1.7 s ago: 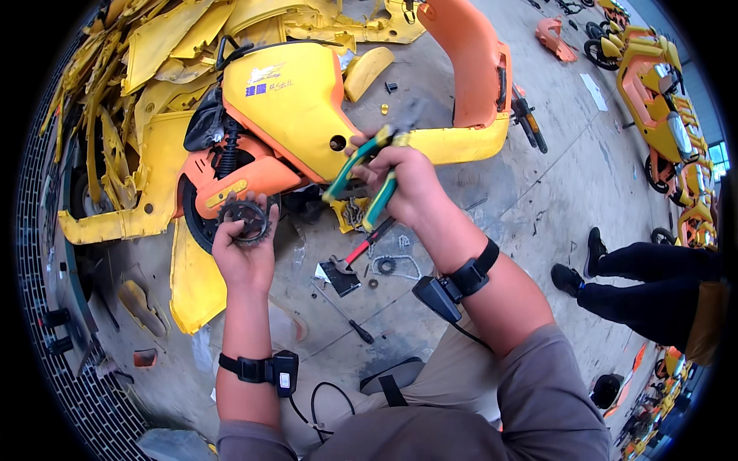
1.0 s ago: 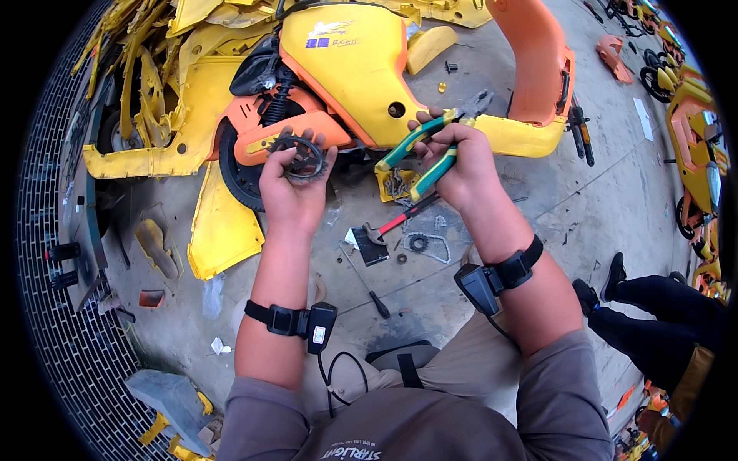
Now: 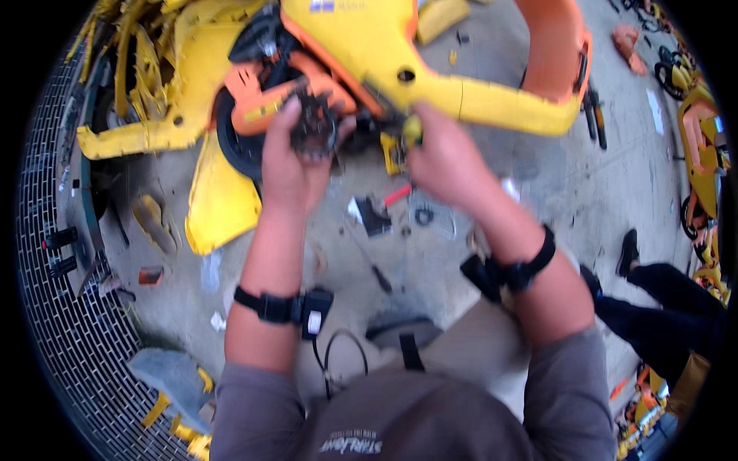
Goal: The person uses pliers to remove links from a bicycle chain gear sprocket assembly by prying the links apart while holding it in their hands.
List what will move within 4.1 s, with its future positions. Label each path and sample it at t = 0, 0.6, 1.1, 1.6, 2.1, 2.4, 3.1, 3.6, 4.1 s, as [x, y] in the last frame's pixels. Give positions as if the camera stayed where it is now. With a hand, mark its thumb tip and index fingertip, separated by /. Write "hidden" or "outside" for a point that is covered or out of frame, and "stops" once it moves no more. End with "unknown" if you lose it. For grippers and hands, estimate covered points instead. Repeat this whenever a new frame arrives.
black toothed sprocket: [314, 127] [319, 123] [320, 150] [317, 172] [307, 177] [266, 154] [298, 155] [310, 162] [318, 171]
green and yellow handled pliers: [399, 124] [401, 145] [404, 157] [402, 162] [396, 161] [407, 143] [419, 116] [392, 147] [395, 151]
left hand: [290, 107]/[308, 84] [306, 131]/[321, 86] [332, 180]/[314, 101] [346, 188]/[312, 115] [315, 201]/[313, 118] [286, 192]/[259, 108] [276, 156]/[299, 101] [264, 134]/[315, 109] [284, 133]/[327, 126]
right hand: [422, 147]/[410, 120] [413, 153]/[410, 130] [411, 163]/[411, 125] [409, 164]/[409, 138] [403, 161]/[405, 152] [425, 149]/[416, 132] [409, 179]/[389, 143] [445, 154]/[423, 101] [444, 155]/[424, 108]

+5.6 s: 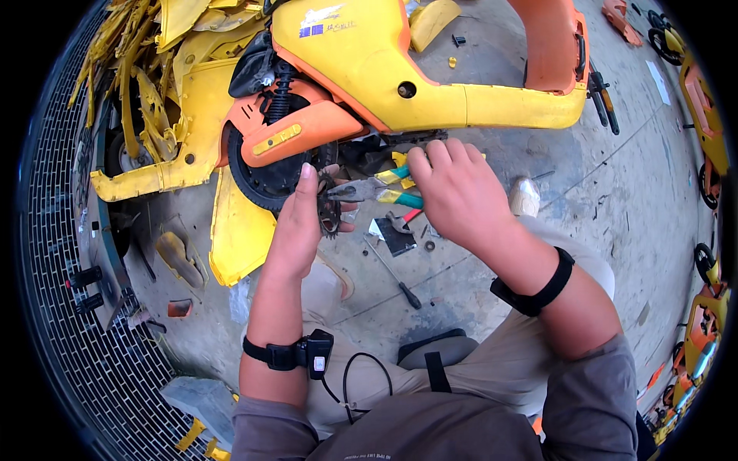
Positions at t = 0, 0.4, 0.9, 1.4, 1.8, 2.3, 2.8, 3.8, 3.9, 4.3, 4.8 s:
black toothed sprocket: [329, 206] [324, 154] [312, 174] [298, 176] [310, 170] [318, 165] [312, 169] [303, 179] [302, 179] [289, 171] [294, 179]
green and yellow handled pliers: [397, 187] [394, 167] [385, 197] [384, 208] [399, 200] [393, 196] [388, 194] [381, 189] [379, 188] [391, 181] [392, 199]
left hand: [301, 163]/[339, 171] [282, 161]/[283, 138] [303, 168]/[304, 152] [270, 165]/[300, 152] [288, 163]/[311, 150] [316, 184]/[310, 143] [308, 189]/[305, 147] [308, 182]/[296, 149] [307, 181]/[294, 149] [289, 171]/[283, 156] [247, 182]/[295, 152]
right hand: [432, 182]/[428, 164] [430, 199]/[427, 175] [422, 223]/[421, 202] [422, 253]/[409, 235] [441, 230]/[421, 192] [439, 219]/[423, 178] [430, 210]/[419, 173] [422, 205]/[414, 181] [420, 207]/[412, 182] [424, 203]/[421, 181] [429, 237]/[408, 207]

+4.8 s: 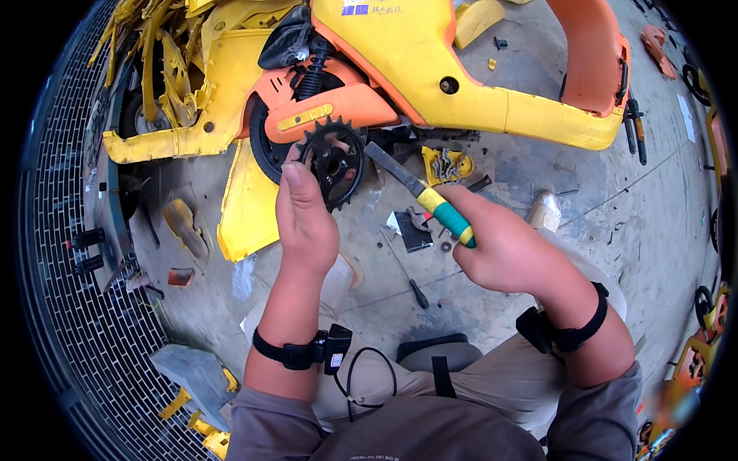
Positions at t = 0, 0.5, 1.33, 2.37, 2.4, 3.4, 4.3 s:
black toothed sprocket: [331, 164] [345, 159] [346, 170] [313, 156] [312, 157] [315, 189] [319, 172]
green and yellow handled pliers: [429, 199] [429, 192] [425, 199] [467, 133] [472, 136] [446, 213] [432, 203]
left hand: [279, 161]/[333, 134] [335, 196]/[339, 134] [354, 206]/[339, 139] [281, 137]/[312, 129] [278, 138]/[314, 129] [253, 170]/[314, 137] [310, 221]/[313, 128]
right hand: [462, 245]/[445, 210] [475, 217]/[458, 160] [469, 219]/[462, 192] [471, 189]/[471, 160] [470, 192]/[465, 163] [451, 276]/[417, 214] [476, 230]/[446, 162]

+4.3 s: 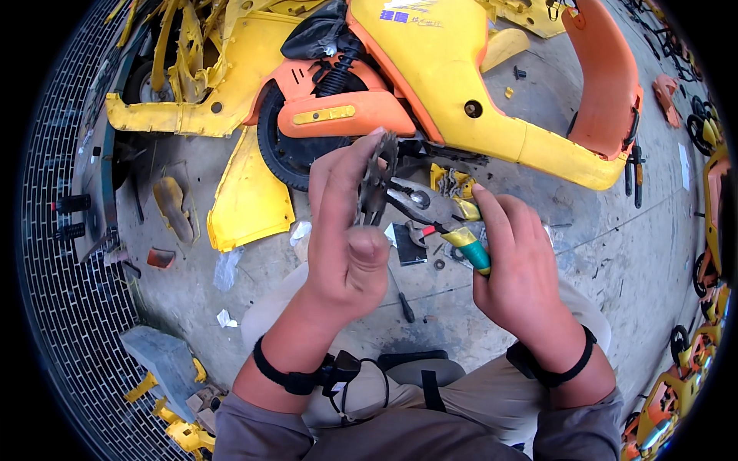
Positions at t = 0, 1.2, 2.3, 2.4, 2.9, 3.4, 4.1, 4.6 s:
black toothed sprocket: [377, 182] [378, 178] hidden hidden hidden hidden [366, 157] [365, 188]
green and yellow handled pliers: [459, 226] [448, 210] hidden hidden hidden hidden [474, 162] [457, 210]
left hand: [374, 237]/[366, 132] [370, 202]/[378, 144] [344, 155]/[343, 111] [351, 160]/[352, 116] [412, 202]/[419, 167] [443, 223]/[451, 205] [369, 167]/[369, 141] [376, 216]/[368, 151]
right hand: [494, 256]/[482, 189] [486, 233]/[483, 202] [450, 203]/[455, 186] [456, 202]/[460, 185] [500, 273]/[508, 252] [526, 320]/[539, 299] [475, 218]/[485, 175] [491, 236]/[490, 184]

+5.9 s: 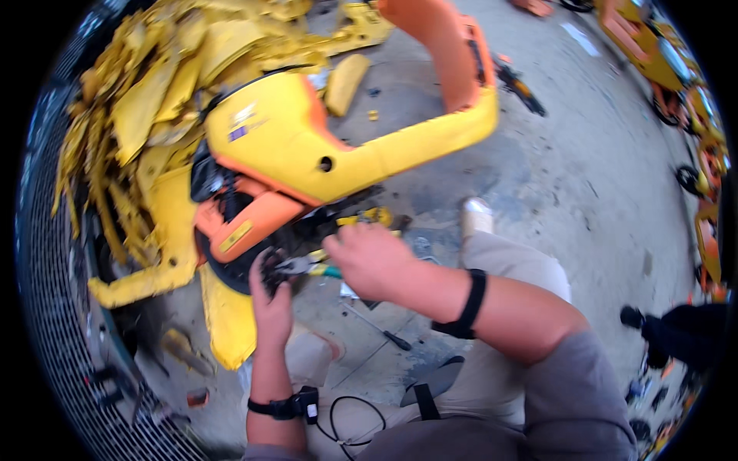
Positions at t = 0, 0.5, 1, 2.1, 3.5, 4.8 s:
black toothed sprocket: [273, 271] [274, 274] [270, 287] [278, 277] [264, 275] [268, 280]
green and yellow handled pliers: [317, 264] [325, 267] [347, 239] [319, 272] [337, 243] [320, 264]
left hand: [284, 284]/[267, 250] [284, 291]/[272, 254] [280, 307]/[269, 274] [288, 291]/[273, 258] [278, 284]/[259, 252] [282, 291]/[257, 254]
right hand: [350, 268]/[341, 249] [366, 275]/[349, 253] [377, 262]/[372, 245] [349, 270]/[330, 244] [351, 281]/[340, 268] [356, 263]/[332, 231]

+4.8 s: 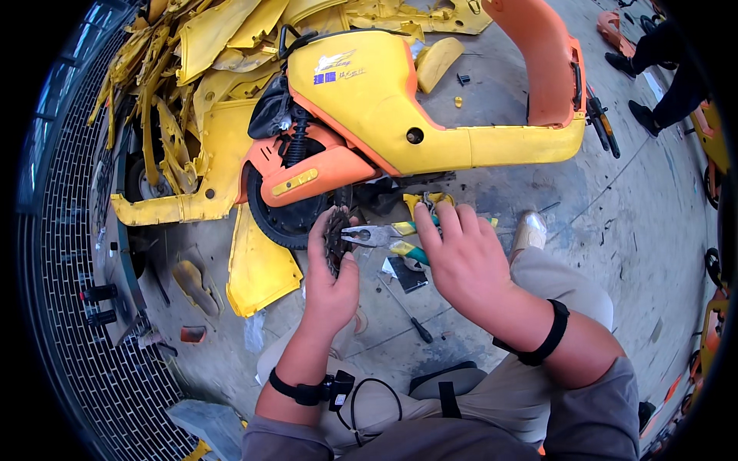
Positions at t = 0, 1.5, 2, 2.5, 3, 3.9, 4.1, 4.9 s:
black toothed sprocket: [337, 240] [327, 239] [298, 238] [307, 250] [302, 254] [320, 254] [320, 258] [321, 264]
green and yellow handled pliers: [404, 237] [394, 239] [472, 203] [359, 264] [359, 272] [401, 268] [397, 280] [408, 288]
left hand: [348, 255]/[333, 208] [338, 253]/[330, 209] [309, 248]/[304, 219] [277, 234]/[312, 231] [272, 240]/[308, 234] [288, 237]/[321, 234] [289, 240]/[324, 239] [284, 247]/[322, 246]
right hand: [441, 247]/[429, 206] [430, 245]/[419, 220] [470, 226]/[460, 211] [385, 281]/[372, 254] [374, 293]/[369, 268] [406, 287]/[416, 270] [402, 298]/[409, 281] [430, 257]/[428, 249]

